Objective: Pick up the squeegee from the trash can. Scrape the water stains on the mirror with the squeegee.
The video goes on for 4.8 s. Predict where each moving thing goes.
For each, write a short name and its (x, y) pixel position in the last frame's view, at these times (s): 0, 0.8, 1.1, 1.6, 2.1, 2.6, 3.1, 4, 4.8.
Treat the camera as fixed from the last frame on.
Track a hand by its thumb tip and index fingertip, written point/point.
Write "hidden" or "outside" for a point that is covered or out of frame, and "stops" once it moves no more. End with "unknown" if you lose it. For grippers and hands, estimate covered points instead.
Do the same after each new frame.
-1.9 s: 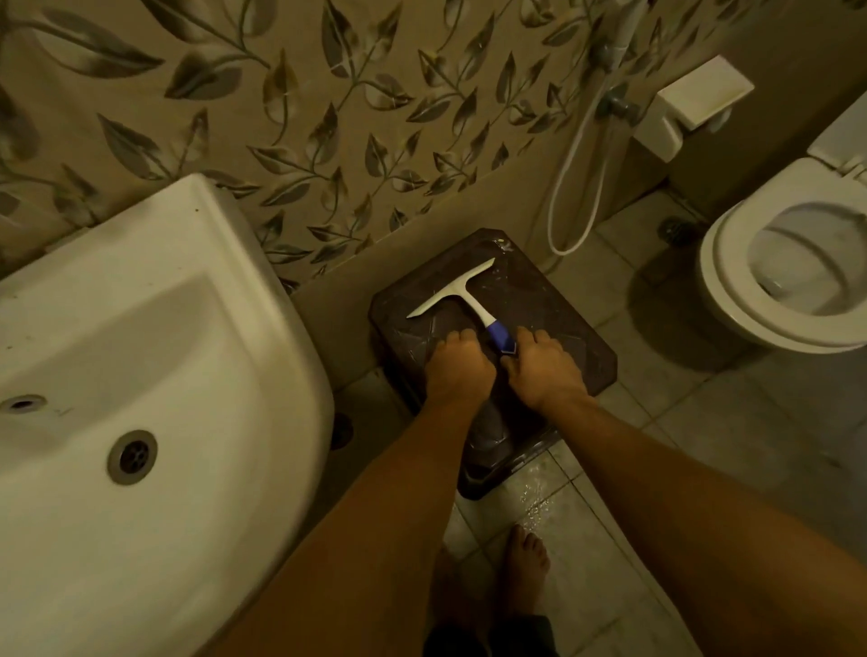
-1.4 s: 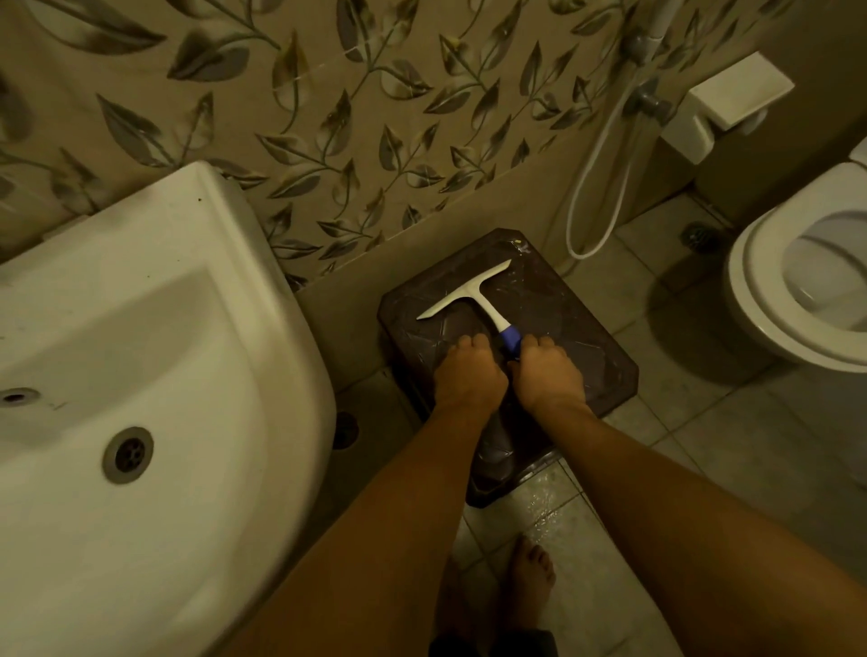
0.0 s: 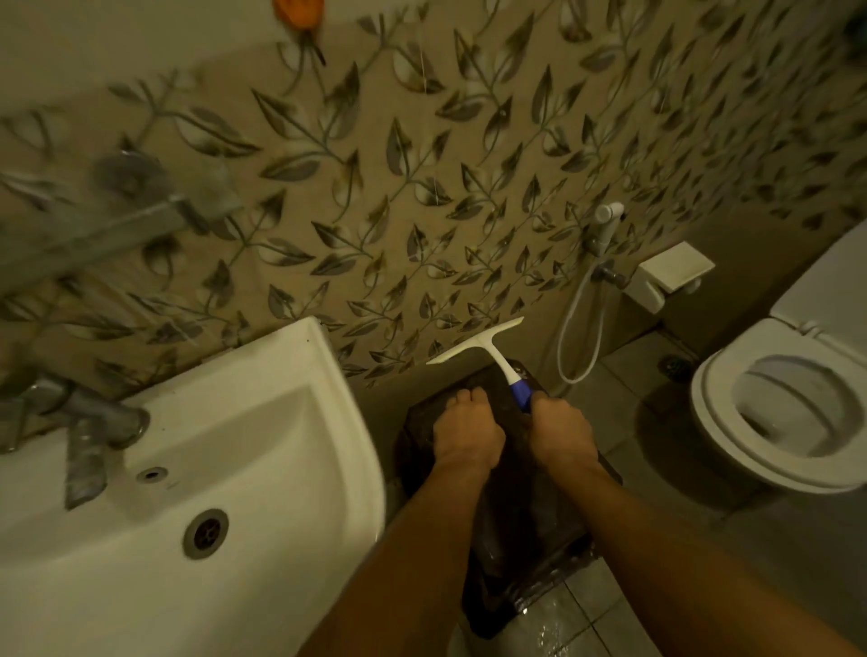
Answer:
white squeegee with blue handle: (501, 362) (481, 199) (449, 55) outside hidden hidden hidden hidden hidden
left hand: (490, 420)/(477, 385) (417, 290)/(406, 249) (349, 214)/(334, 173) outside unknown
right hand: (527, 421)/(535, 405) (519, 298)/(529, 275) (507, 186)/(521, 169) outside unknown

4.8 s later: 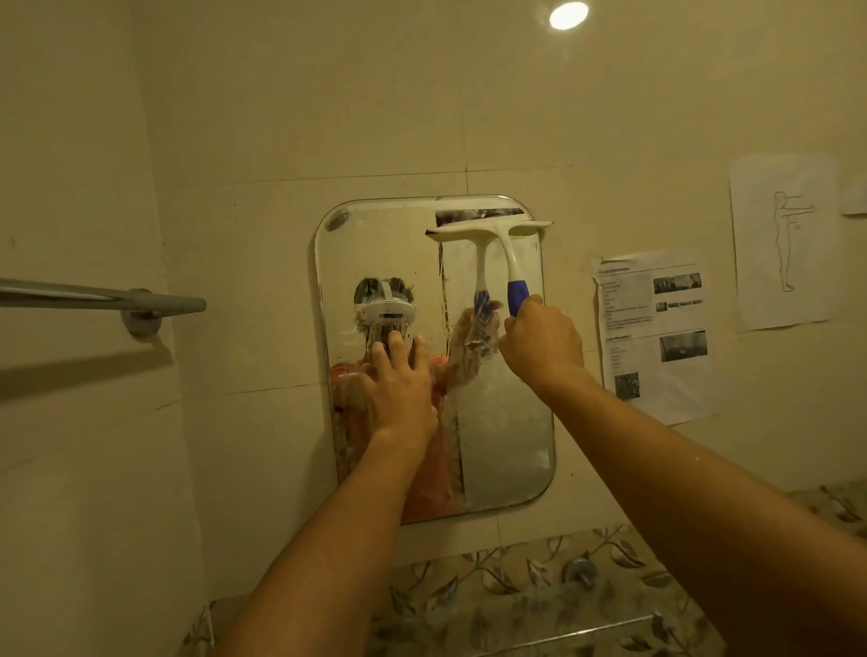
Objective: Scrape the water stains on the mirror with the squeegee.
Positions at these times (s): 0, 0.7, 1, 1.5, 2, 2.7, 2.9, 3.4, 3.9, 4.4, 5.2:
white squeegee with blue handle: (512, 260) (519, 317) (522, 335) (495, 221) (485, 229) (502, 267) (503, 283) (511, 299) (511, 239) (512, 303) (515, 348)
right hand: (507, 324)/(528, 307) (516, 385)/(536, 366) (523, 405)/(538, 386) (541, 279)/(547, 242) (539, 279)/(540, 240) (539, 328)/(546, 295) (525, 349)/(538, 321) (520, 363)/(536, 334) (510, 301)/(534, 266) (511, 372)/(538, 331) (513, 418)/(536, 380)

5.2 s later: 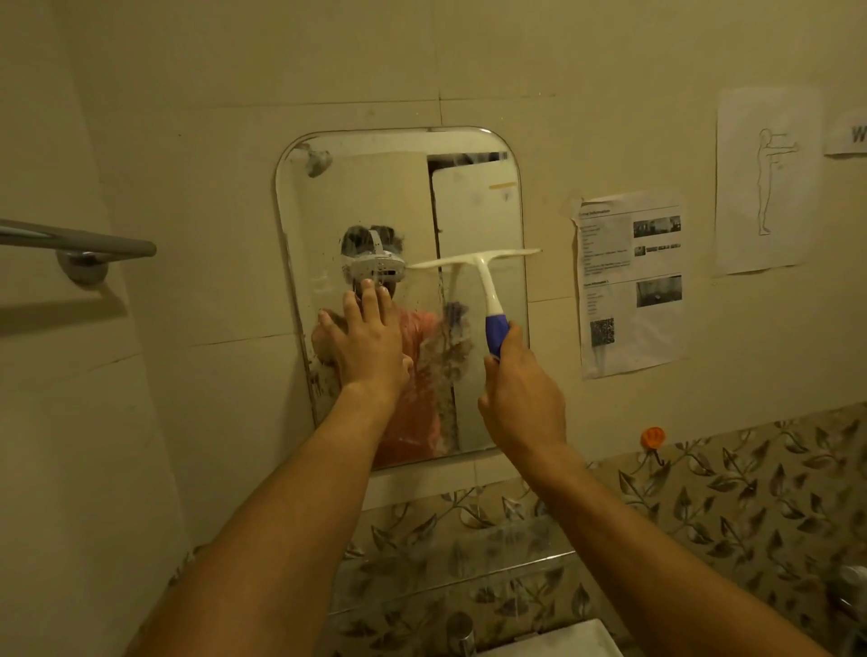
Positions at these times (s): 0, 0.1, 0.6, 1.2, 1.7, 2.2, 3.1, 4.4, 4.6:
white squeegee with blue handle: (490, 291) (482, 254) (416, 145) (407, 187) (415, 249) (421, 293) (363, 209) (343, 262) (349, 296)
left hand: (412, 359)/(377, 286) (411, 360)/(377, 286) (411, 357)/(377, 284) (411, 354)/(376, 286) (393, 347)/(374, 288) (405, 359)/(377, 299) (358, 392)/(345, 342) (365, 354)/(352, 317) (369, 358)/(348, 323)
right hand: (487, 361)/(511, 323) (480, 327)/(507, 286) (409, 219)/(439, 172) (405, 260)/(436, 215) (410, 322)/(446, 269) (410, 365)/(454, 312) (354, 283)/(387, 232) (324, 323)/(357, 259) (342, 364)/(359, 299)

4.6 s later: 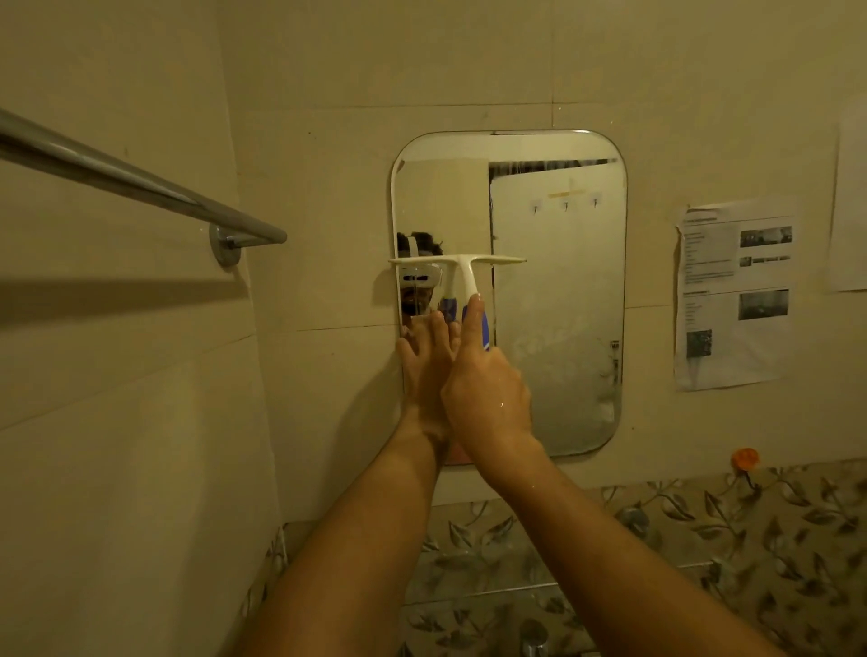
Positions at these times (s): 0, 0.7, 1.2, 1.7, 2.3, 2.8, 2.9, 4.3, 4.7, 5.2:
white squeegee with blue handle: (470, 290) (490, 174) (477, 178) (473, 276) (526, 212) (546, 140) (546, 143) (579, 155) (580, 173) (587, 288)
left hand: (467, 354)/(447, 319) (450, 388)/(440, 339) (448, 389)/(438, 348) (472, 348)/(449, 315) (449, 369)/(440, 334) (463, 363)/(467, 311) (465, 361)/(472, 309) (469, 367)/(473, 306) (471, 373)/(477, 304) (471, 374)/(473, 312)
right hand: (456, 356)/(482, 293) (474, 242)/(505, 166) (462, 252)/(491, 173) (447, 326)/(485, 272) (510, 273)/(545, 207) (536, 212)/(562, 131) (534, 219)/(561, 138) (577, 213)/(600, 144) (572, 237)/(599, 168) (578, 356)/(606, 289)

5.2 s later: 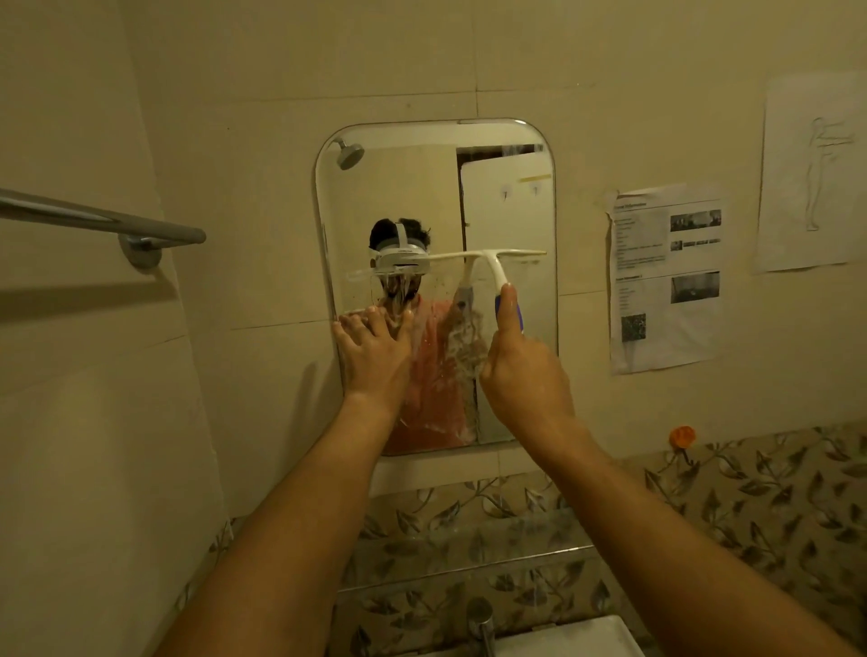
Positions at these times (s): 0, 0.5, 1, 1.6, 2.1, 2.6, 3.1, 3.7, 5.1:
white squeegee with blue handle: (501, 279) (534, 148) (532, 172) (542, 280) (569, 130) (570, 205) (566, 292) (494, 212) (362, 265)
left hand: (407, 366)/(406, 305) (400, 370)/(405, 306) (405, 368)/(405, 302) (404, 359)/(404, 305) (402, 362)/(406, 304) (403, 363)/(404, 305) (404, 366)/(405, 304) (404, 377)/(403, 316) (416, 465)/(387, 414)
right hand: (496, 346)/(518, 280) (537, 204)/(551, 135) (533, 227)/(549, 161) (540, 336)/(558, 276) (566, 180)/(583, 121) (563, 259)/(586, 197) (561, 349)/(584, 293) (493, 272)/(515, 207) (360, 330)/(376, 262)

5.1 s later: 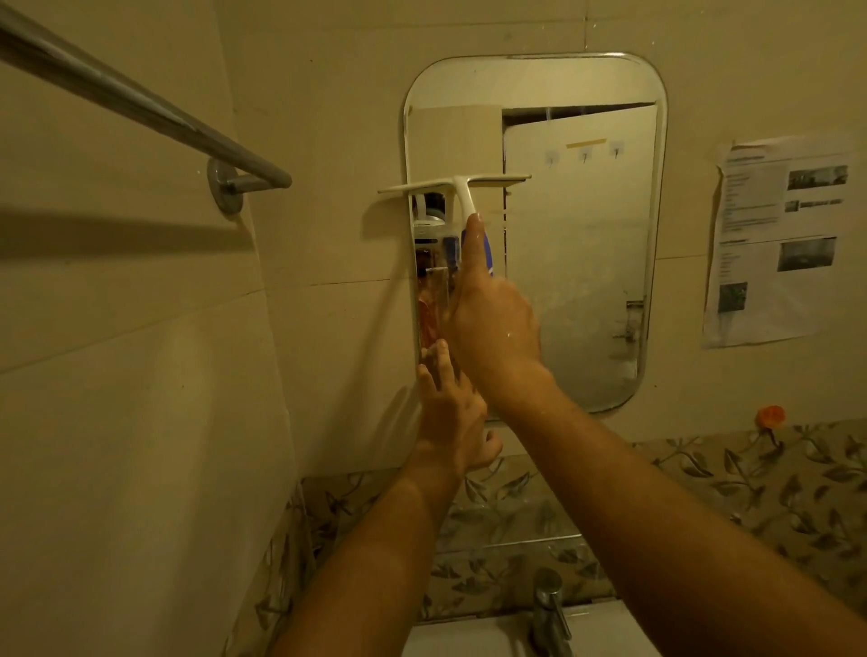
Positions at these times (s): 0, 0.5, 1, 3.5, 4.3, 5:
white squeegee with blue handle: (470, 213) (488, 200) (508, 186) hidden (538, 186) (505, 198)

